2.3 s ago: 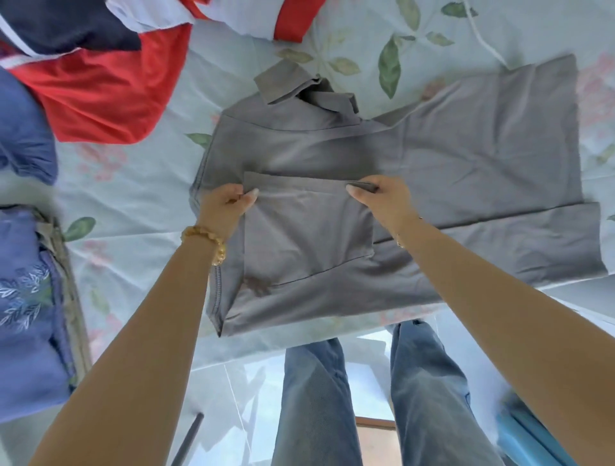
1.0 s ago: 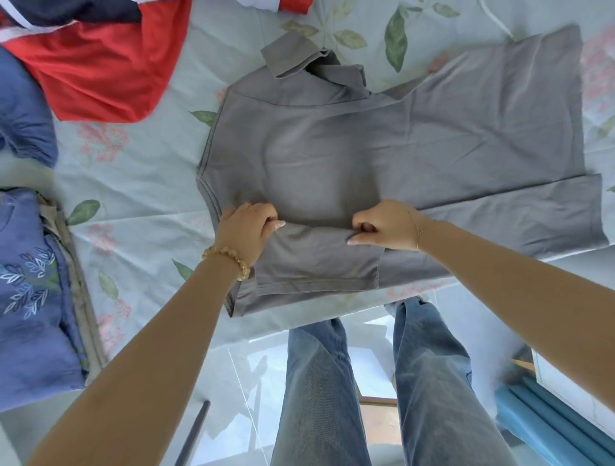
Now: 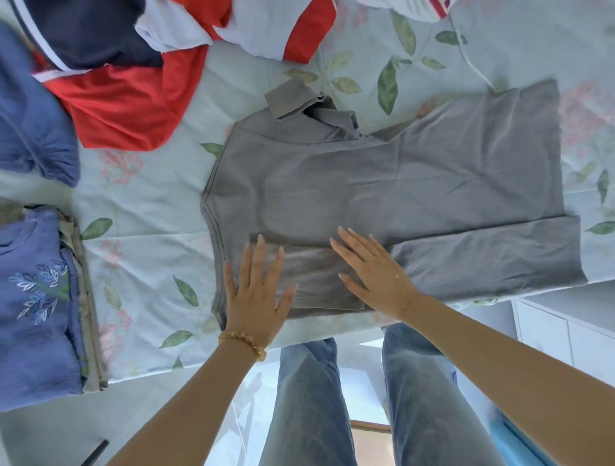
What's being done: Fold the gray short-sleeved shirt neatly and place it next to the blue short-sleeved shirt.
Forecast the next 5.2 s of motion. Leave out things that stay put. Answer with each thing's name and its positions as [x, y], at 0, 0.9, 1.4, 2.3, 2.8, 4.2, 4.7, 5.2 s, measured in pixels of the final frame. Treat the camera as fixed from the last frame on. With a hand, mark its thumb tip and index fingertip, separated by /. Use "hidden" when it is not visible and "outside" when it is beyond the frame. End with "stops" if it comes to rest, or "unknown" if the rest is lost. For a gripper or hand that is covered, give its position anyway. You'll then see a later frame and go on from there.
gray short-sleeved shirt: [389, 202] [432, 186] [459, 195] [412, 236] [433, 225] [379, 233] [377, 237] [377, 240]
left hand: [292, 285]/[278, 252] [419, 114]/[407, 118] [444, 168]/[446, 168] [476, 225]/[468, 185] [425, 160]/[436, 152] [261, 242]/[254, 252] [252, 233]/[245, 236] [240, 253]/[233, 235]
right hand: [341, 272]/[334, 240] [547, 95]/[557, 95] outside [505, 215]/[501, 185] [501, 197]/[492, 176] [338, 231]/[338, 223] [335, 216]/[345, 219] [344, 213]/[359, 201]

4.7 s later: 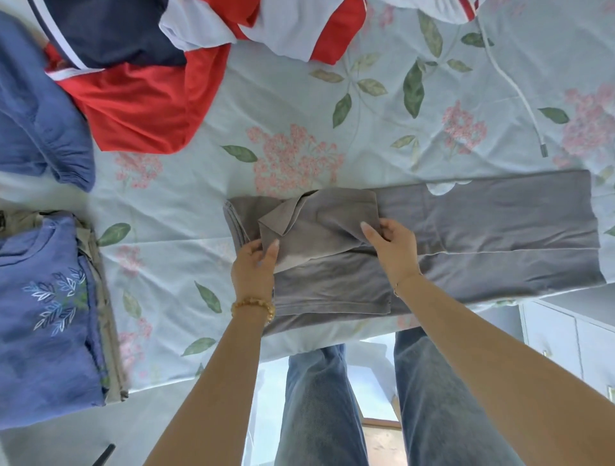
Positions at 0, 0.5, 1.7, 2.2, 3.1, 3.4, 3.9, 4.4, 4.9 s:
gray short-sleeved shirt: [408, 245] [407, 247] [417, 246] [443, 250] [494, 244] [490, 265] [345, 260] [327, 262] [342, 266]
left hand: [277, 240]/[269, 243] [265, 261]/[258, 242] [326, 253]/[316, 219] [460, 224]/[458, 194] [597, 196]/[595, 192] [525, 208]/[548, 201] [251, 213]/[256, 197] [257, 312]/[248, 304] [291, 289]/[283, 306]
right hand: [362, 223]/[369, 225] [370, 219]/[383, 206] [341, 246]/[345, 209] [502, 241]/[504, 217] [600, 240]/[592, 254] [565, 277]/[579, 276] [276, 269]/[291, 269] [245, 282]/[256, 278] [294, 324]/[292, 278]

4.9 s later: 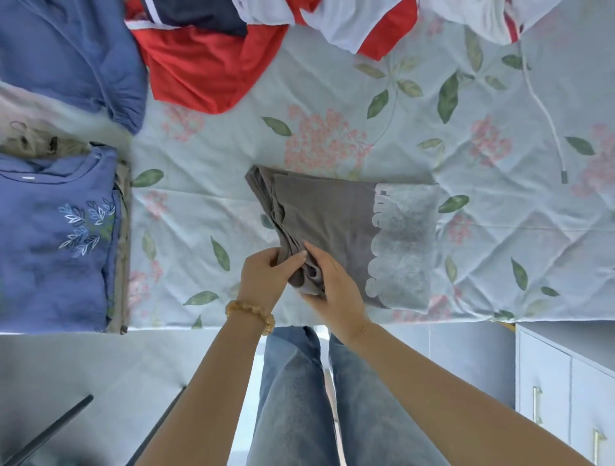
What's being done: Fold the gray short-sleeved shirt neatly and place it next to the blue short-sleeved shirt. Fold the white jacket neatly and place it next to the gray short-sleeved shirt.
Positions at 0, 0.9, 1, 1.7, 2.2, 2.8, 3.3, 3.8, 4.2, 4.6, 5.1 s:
gray short-sleeved shirt: [354, 240] [426, 210] [423, 199] outside [45, 241] [79, 233] [78, 237] [72, 231] stops
left hand: [303, 252]/[291, 268] [360, 175]/[379, 163] [350, 170]/[361, 161] outside outside outside outside [40, 248]/[36, 218] [57, 247]/[45, 217] [114, 224]/[99, 184] [310, 156]/[310, 109]
right hand: [299, 287]/[305, 243] [491, 205]/[458, 191] [505, 196]/[468, 182] outside [40, 157]/[74, 164] [81, 191]/[108, 182] [85, 268]/[91, 263] [63, 235]/[65, 197] [80, 235]/[77, 199] [171, 209]/[174, 168] [357, 166]/[370, 131]

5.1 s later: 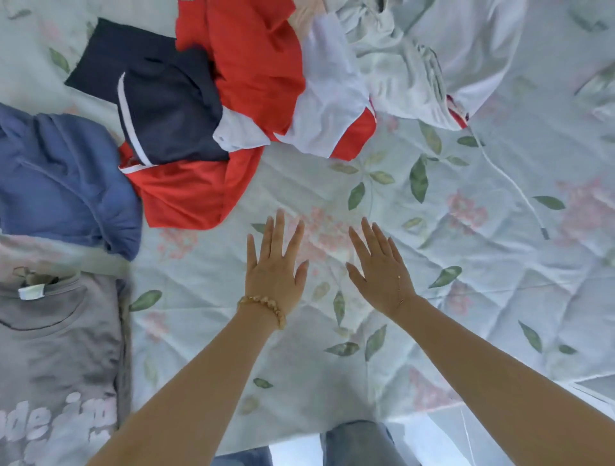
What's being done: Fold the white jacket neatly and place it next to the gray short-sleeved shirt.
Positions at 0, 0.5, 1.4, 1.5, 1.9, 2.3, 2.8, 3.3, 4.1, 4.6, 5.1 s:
white zip jacket with red stripes: [428, 58] [428, 58] [419, 125] [416, 148] [396, 225] [375, 267] [359, 325] [356, 326] [382, 334] [369, 267] [381, 265]
left hand: [303, 260]/[297, 220] [349, 214]/[331, 185] [354, 222]/[341, 204] [368, 234]/[359, 220] [380, 275]/[355, 266] [345, 340]/[329, 316] [343, 450]/[326, 420] [315, 302]/[309, 300] [353, 328]/[359, 337] [378, 301]/[333, 242] [373, 328]/[372, 324]
right hand: [349, 261]/[355, 226] [401, 183]/[405, 154] [431, 180]/[427, 190] [430, 206]/[425, 218] [401, 334]/[411, 352] [394, 290]/[414, 277] [381, 384]/[380, 378] [380, 327]/[370, 307] [436, 344]/[437, 340] [444, 271]/[446, 242] [424, 344]/[421, 349]

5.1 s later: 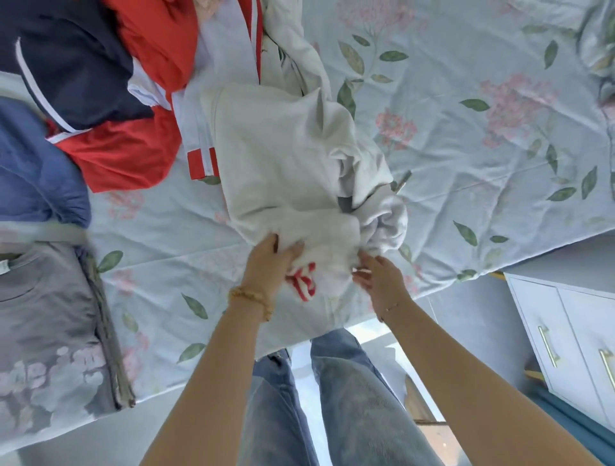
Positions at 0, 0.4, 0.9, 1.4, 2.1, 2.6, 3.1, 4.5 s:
white zip jacket with red stripes: [307, 187] [298, 170] [290, 180] [291, 230] hidden hidden hidden hidden
left hand: [300, 241]/[299, 238] [226, 194]/[200, 195] [242, 200]/[253, 206] [221, 269]/[241, 274] unknown
right hand: [358, 252]/[357, 257] [347, 200]/[336, 169] [290, 232]/[292, 234] [432, 227]/[410, 235] unknown

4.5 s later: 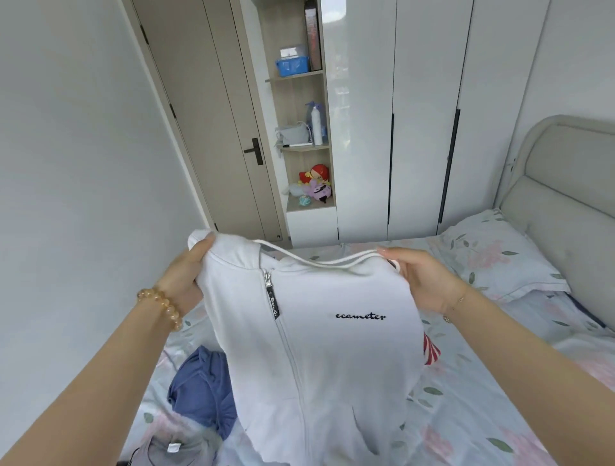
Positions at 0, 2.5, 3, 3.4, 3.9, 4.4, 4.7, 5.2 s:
white zip jacket with red stripes: [312, 356] [372, 435] [374, 462] [420, 358] [522, 286] [453, 421] [429, 448] [387, 461]
right hand: [374, 250]/[359, 255] [433, 346]/[429, 358] [440, 357]/[436, 370] [520, 247]/[519, 268] outside outside outside outside

